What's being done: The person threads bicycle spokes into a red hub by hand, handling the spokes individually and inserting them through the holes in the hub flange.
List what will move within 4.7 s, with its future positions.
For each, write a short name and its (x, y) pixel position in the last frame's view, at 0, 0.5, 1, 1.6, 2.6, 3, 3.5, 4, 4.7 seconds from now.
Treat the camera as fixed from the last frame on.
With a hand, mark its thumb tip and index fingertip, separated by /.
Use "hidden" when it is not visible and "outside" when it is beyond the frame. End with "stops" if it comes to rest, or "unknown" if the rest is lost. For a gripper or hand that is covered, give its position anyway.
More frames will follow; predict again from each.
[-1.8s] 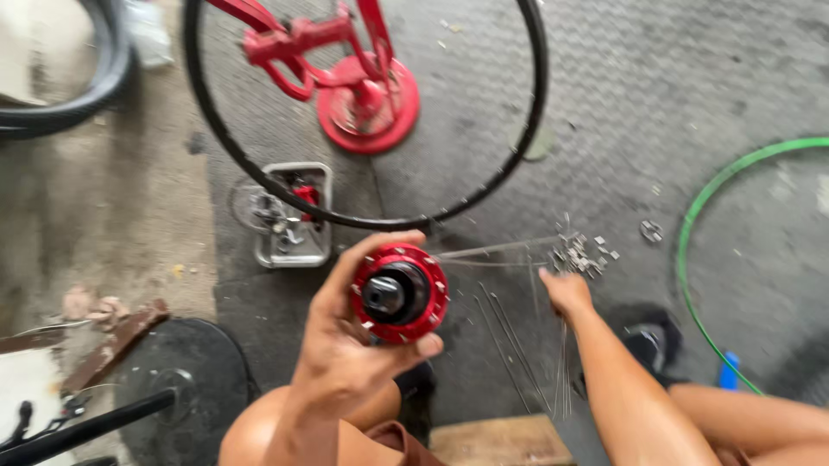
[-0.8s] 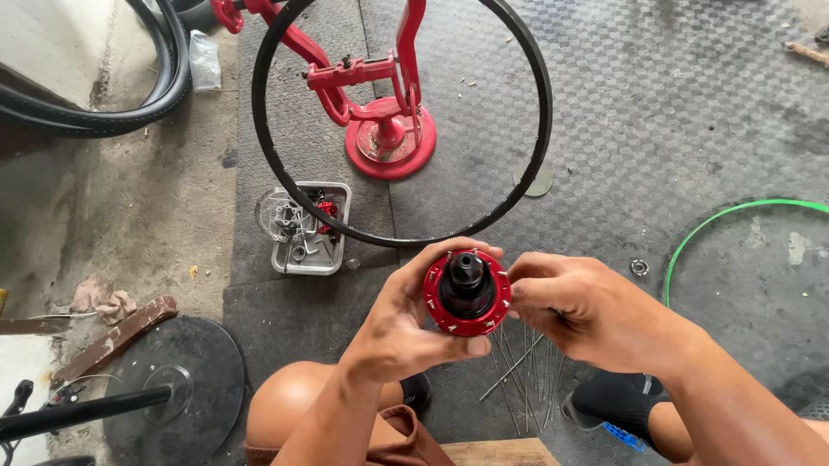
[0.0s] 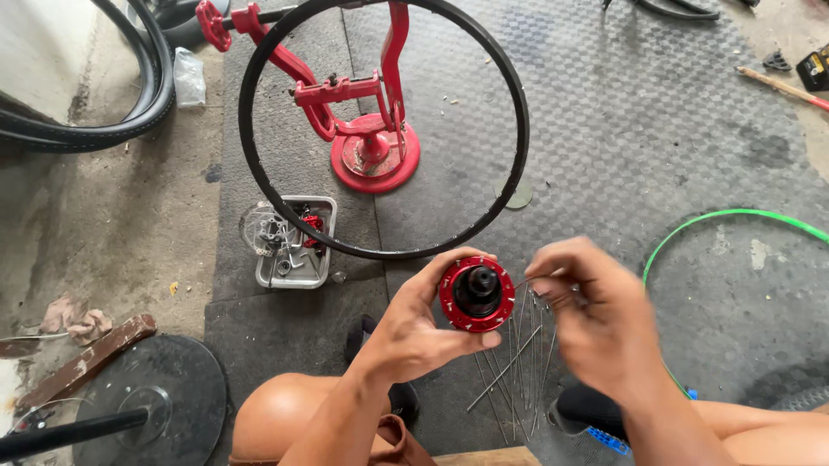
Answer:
red bicycle hub: (477, 294) (452, 266) (453, 275) (475, 289) (454, 267) (475, 287) (477, 280) (450, 272) (444, 265)
bunch of silver spokes: (570, 290) (705, 321) (530, 325) (681, 247) (516, 326) (534, 311) (584, 273) (656, 302) (515, 285)
left hand: (497, 346)/(486, 259) (506, 324)/(487, 246) (477, 313)/(455, 244) (503, 326)/(475, 253) (479, 296)/(450, 239) (485, 317)/(459, 246) (485, 302)/(478, 241) (468, 276)/(454, 236) (463, 261)/(445, 228)
right hand: (536, 277)/(534, 266) (670, 349)/(667, 330) (502, 321)/(478, 302) (618, 253)/(618, 238) (509, 325)/(481, 299) (505, 301)/(502, 286) (534, 245)/(541, 238) (629, 273)/(604, 253) (497, 276)/(489, 264)

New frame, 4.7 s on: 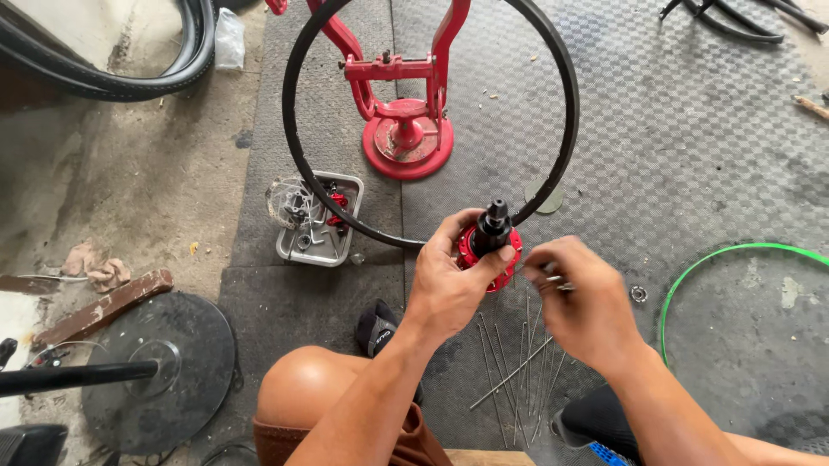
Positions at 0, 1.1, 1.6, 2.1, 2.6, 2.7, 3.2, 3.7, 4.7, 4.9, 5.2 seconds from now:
red bicycle hub: (490, 251) (497, 248) (499, 250) (500, 252) (496, 274) (496, 286) (519, 340) (588, 311) (584, 288) (569, 265) (533, 253)
bunch of silver spokes: (560, 281) (580, 290) (550, 294) (747, 184) (613, 323) (622, 321) (557, 322) (641, 310) (611, 370) (585, 350) (548, 355)
left hand: (512, 249)/(495, 215) (516, 246)/(499, 216) (519, 254)/(502, 216) (527, 264)/(500, 231) (509, 244)/(503, 242) (511, 249)/(506, 254) (550, 297)/(524, 318) (544, 335)/(533, 296) (551, 312)/(547, 296) (551, 295)/(568, 305) (486, 247)/(512, 256)
right hand: (542, 270)/(536, 257) (534, 283)/(528, 270) (521, 287)/(518, 273) (784, 170)/(812, 146) (513, 294)/(528, 232) (509, 295)/(524, 220) (548, 338)/(527, 272) (606, 325)/(606, 277) (594, 309)/(596, 275) (577, 282)/(574, 260) (545, 274)/(546, 254)

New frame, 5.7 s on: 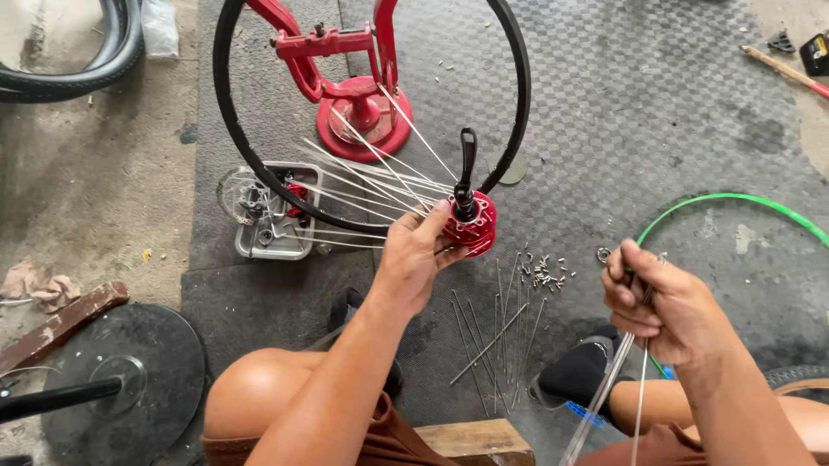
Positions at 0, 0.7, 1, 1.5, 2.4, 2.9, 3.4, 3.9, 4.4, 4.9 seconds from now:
red bicycle hub: (469, 221) (475, 235) (480, 234) (484, 218) (482, 230) (484, 236) (487, 236) (487, 236) (486, 232) (484, 230)
bunch of silver spokes: (622, 356) (656, 347) (668, 252) (663, 338) (660, 208) (651, 200) (541, 201) (602, 202) (630, 208) (627, 195)
left hand: (440, 204)/(452, 213) (447, 218)/(460, 224) (451, 220)/(466, 224) (454, 213)/(471, 209) (451, 218)/(469, 218) (455, 224)/(471, 221) (457, 224)/(473, 225) (460, 223)/(474, 226) (455, 220)/(470, 223) (453, 219)/(468, 221)
right hand: (625, 245)/(615, 274) (626, 370)/(617, 373) (590, 290)/(577, 290) (533, 334)/(523, 318) (593, 211)/(597, 207) (561, 232)/(555, 227) (523, 235)/(526, 217) (581, 216)/(592, 152) (591, 221)/(610, 217) (543, 223)/(559, 222)

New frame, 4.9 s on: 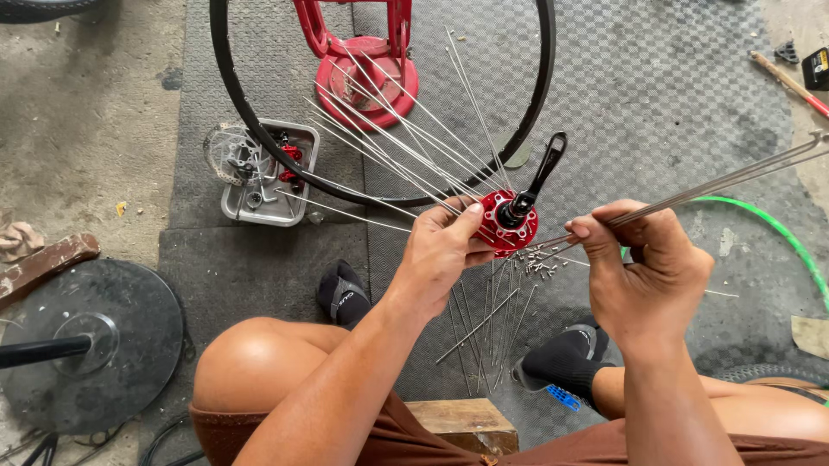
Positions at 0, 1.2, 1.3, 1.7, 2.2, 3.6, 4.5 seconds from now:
red bicycle hub: (506, 220) (495, 212) (497, 216) (501, 224) (499, 227) (491, 238) (490, 237)
bunch of silver spokes: (680, 198) (654, 300) (733, 252) (690, 173) (688, 175) (700, 191) (651, 187)
right hand: (582, 218)/(599, 219) (606, 332)/(603, 312) (656, 277)/(667, 264) (601, 195)/(615, 198) (593, 200)/(608, 204) (647, 197)/(637, 193) (570, 233)/(577, 208)

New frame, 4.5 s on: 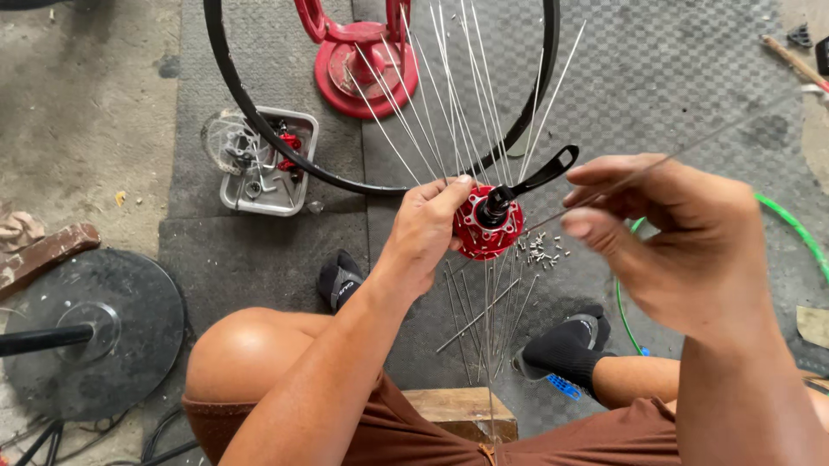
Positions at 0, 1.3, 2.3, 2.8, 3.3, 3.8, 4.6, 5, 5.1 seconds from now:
red bicycle hub: (488, 220) (427, 213) (436, 213) (453, 212) (468, 214) (466, 218) (455, 206) stops
bunch of silver spokes: hidden (474, 321) (481, 345) (590, 143) (683, 140) (690, 110) (718, 207) (719, 228) (725, 201)
left hand: (464, 176)/(480, 195) (392, 179)/(419, 188) (406, 178)/(431, 188) (429, 173)/(450, 189) (445, 170)/(466, 188) (447, 170)/(465, 190) (430, 160)/(452, 178) stops
right hand: (568, 215)/(576, 188) (457, 315)/(480, 308) (466, 307)/(472, 306) (578, 153)/(577, 149) (726, 127)/(705, 114) (666, 111)/(677, 97) (712, 207)/(701, 201) (672, 248)/(660, 233) (653, 221)/(655, 204)

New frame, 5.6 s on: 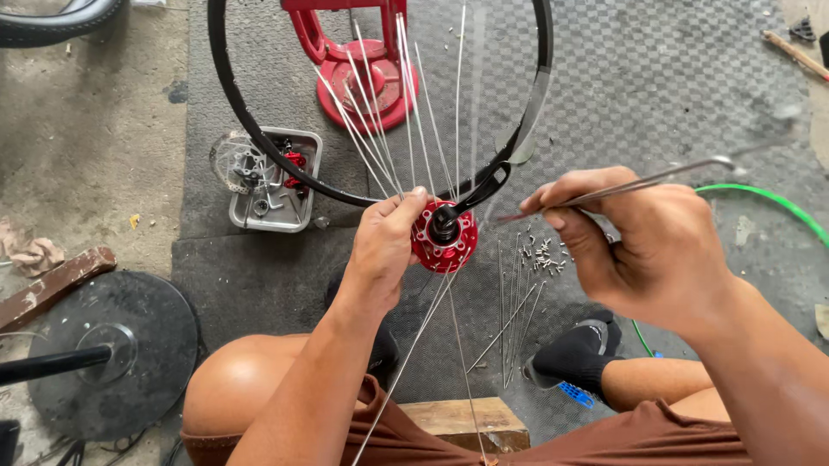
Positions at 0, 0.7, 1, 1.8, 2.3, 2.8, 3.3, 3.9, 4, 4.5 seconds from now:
red bicycle hub: (444, 236) (442, 231) (444, 234) (447, 233) (450, 236) (450, 237) (459, 243) (458, 241) stops
bunch of silver spokes: (622, 189) (644, 176) (612, 169) (671, 176) (618, 151) (566, 233) (646, 157) (672, 176) (675, 181) (667, 188)
right hand: (560, 208)/(561, 194) (582, 202)/(591, 181) (576, 201)/(569, 198) (665, 177)/(676, 174) (608, 135)/(628, 120) (514, 230)/(511, 202) (586, 169)/(587, 167) (571, 219)/(596, 219) (569, 224)/(590, 226) (576, 222)/(583, 217)

